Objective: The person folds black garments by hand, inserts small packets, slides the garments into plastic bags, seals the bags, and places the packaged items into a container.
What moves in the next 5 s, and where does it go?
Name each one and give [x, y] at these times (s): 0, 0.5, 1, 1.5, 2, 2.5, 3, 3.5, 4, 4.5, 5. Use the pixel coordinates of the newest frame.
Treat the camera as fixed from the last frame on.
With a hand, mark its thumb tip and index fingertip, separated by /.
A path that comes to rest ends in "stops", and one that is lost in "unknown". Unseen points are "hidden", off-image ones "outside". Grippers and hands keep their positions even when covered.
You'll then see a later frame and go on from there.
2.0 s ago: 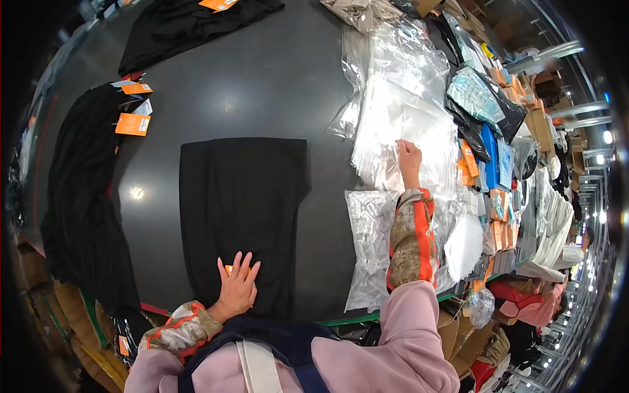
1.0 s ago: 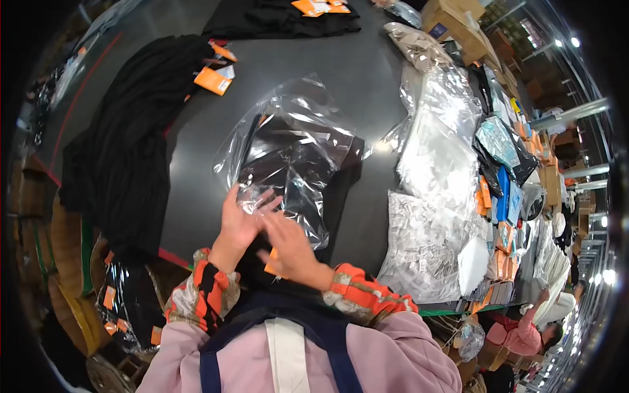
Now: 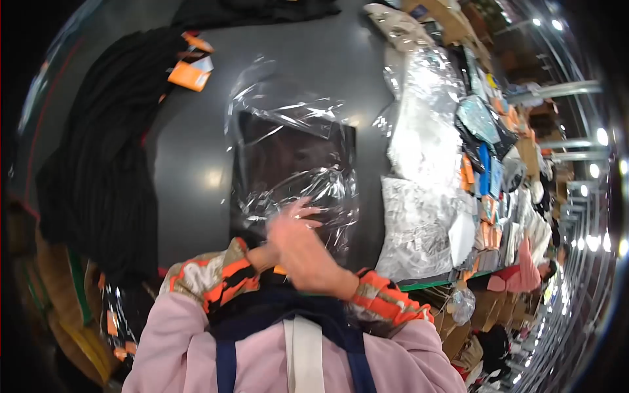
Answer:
clear plastic bag: [293, 157] [290, 134] [271, 131] [277, 132] [287, 130] [287, 129] [283, 129] [283, 132] [276, 131] [287, 133] [328, 164]
bagged beige garment: [397, 26] [397, 26] [397, 26] [374, 43] [372, 69] [368, 67] [346, 74] [376, 21] [402, 24] stops
left hand: [301, 199]/[309, 195] [296, 193]/[301, 179] [296, 198]/[294, 186] [297, 200]/[298, 182] [301, 194]/[304, 177] [302, 195]/[304, 177] [301, 195]/[304, 178] [298, 199]/[300, 182] [297, 200]/[298, 181] [299, 189]/[298, 173] [329, 207]/[335, 197]
right hand: [284, 260]/[275, 235] [414, 107]/[418, 104] [437, 54]/[435, 53] [408, 36]/[402, 33] [439, 93]/[457, 96] [401, 67]/[397, 62] [385, 65]/[381, 66] [424, 40]/[418, 35] [428, 64]/[424, 64] [385, 148]/[377, 146] [350, 220]/[355, 205]

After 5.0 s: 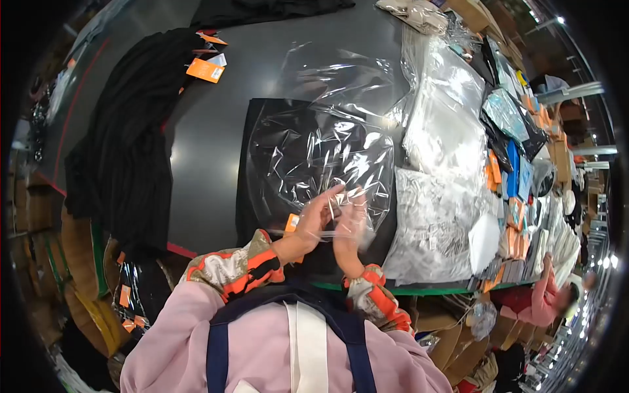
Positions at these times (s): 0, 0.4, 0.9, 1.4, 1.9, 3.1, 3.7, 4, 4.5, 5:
folded black garment with orange tag: [310, 177] [310, 177] [310, 177] [310, 177] [310, 177] [300, 178] [284, 195] [290, 189] [304, 179] [306, 170]
clear plastic bag: [326, 147] [320, 125] [299, 143] [305, 71] [331, 45] [339, 96] [313, 162] [312, 166] [307, 166] [306, 144]
left hand: [325, 191]/[336, 182] [249, 135]/[261, 132] [225, 152]/[250, 159] [230, 87]/[232, 86] [241, 76]/[234, 64] [263, 129]/[255, 117] [239, 214]/[233, 201] [260, 240]/[251, 218] [266, 227]/[245, 201] [261, 238]/[249, 208]
right hand: [347, 205]/[354, 191] [367, 188]/[374, 181] [349, 176]/[360, 164] [327, 104]/[329, 99] [361, 86]/[362, 74] [338, 148]/[356, 140] [314, 226]/[334, 204] [308, 233]/[328, 214] [313, 234]/[333, 217] [327, 237]/[350, 219]

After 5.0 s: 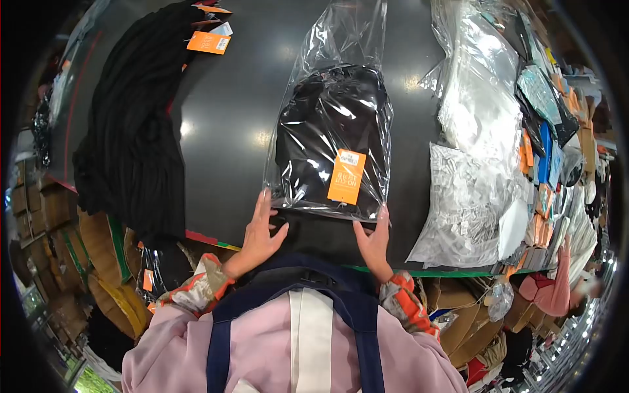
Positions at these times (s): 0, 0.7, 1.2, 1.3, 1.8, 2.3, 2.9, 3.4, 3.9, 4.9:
folded black garment with orange tag: [332, 142] [338, 140] [350, 116] [325, 124] [315, 105] [324, 128] [319, 135] [317, 149] [326, 112] [342, 109]
clear plastic bag: [332, 118] [338, 113] [347, 116] [320, 114] [317, 105] [326, 126] [321, 133] [318, 139] [323, 144] [338, 139]
left hand: [285, 224]/[271, 193] [360, 228]/[372, 223] [364, 270]/[383, 259] [365, 264]/[383, 252] [373, 250]/[390, 238] [304, 217]/[306, 215] [277, 206]/[272, 194] [258, 207]/[268, 209] [252, 223]/[255, 230] [264, 160]/[275, 147]
right hand: [357, 220]/[382, 201] [311, 121]/[333, 100] [311, 73]/[318, 64] [283, 102]/[289, 84] [326, 63]/[336, 51] [384, 208]/[395, 195] [389, 179]/[393, 168] [358, 214]/[345, 213] [392, 230]/[386, 225] [306, 159]/[306, 134]

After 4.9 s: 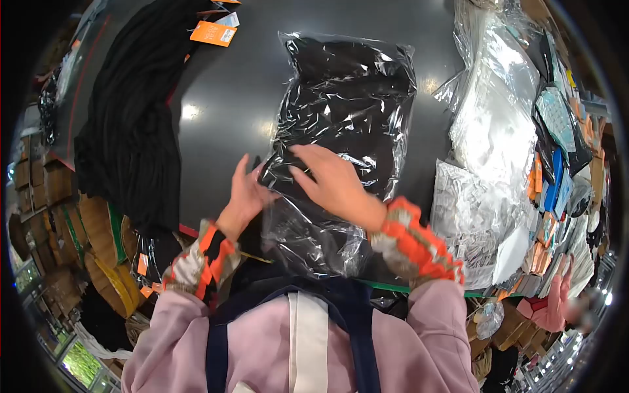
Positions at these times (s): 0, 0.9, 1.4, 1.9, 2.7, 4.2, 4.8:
folded black garment with orange tag: [346, 118] [361, 115] [353, 114] stops
clear plastic bag: [339, 147] [352, 138] [343, 158] [338, 159] [339, 139] stops
left hand: [257, 167]/[271, 152] [260, 204]/[258, 191] [250, 221]/[249, 222] [245, 229]/[237, 231] [194, 241]/[202, 227] unknown
right hand: [300, 170]/[302, 143] [359, 239]/[371, 229] [363, 265]/[358, 266] [363, 269]/[368, 269] [295, 168]/[296, 148] [290, 172]/[290, 153] [297, 171]/[299, 153]

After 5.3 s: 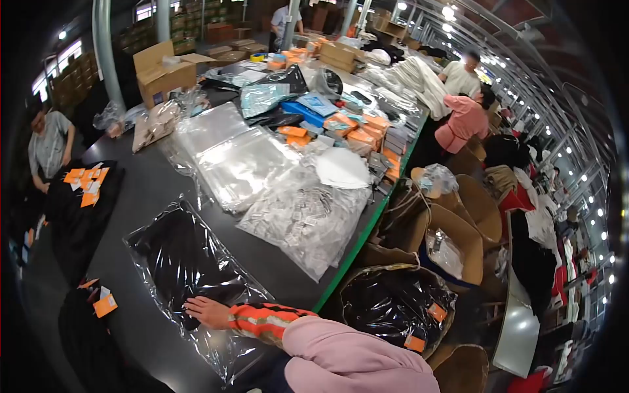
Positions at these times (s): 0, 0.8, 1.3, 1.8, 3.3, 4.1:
clear plastic bag: [197, 283] [197, 283] [197, 283] [212, 301] [196, 291] [189, 281]
left hand: [141, 318]/[102, 279] [217, 337]/[204, 325] [216, 371]/[219, 369] [225, 373]/[233, 377] [193, 347]/[207, 347] [191, 335]/[169, 333]
right hand: [201, 318]/[188, 308] [235, 334]/[221, 322] [236, 354]/[232, 353] [232, 374]/[230, 372] [277, 311]/[259, 309] [243, 314]/[231, 295]

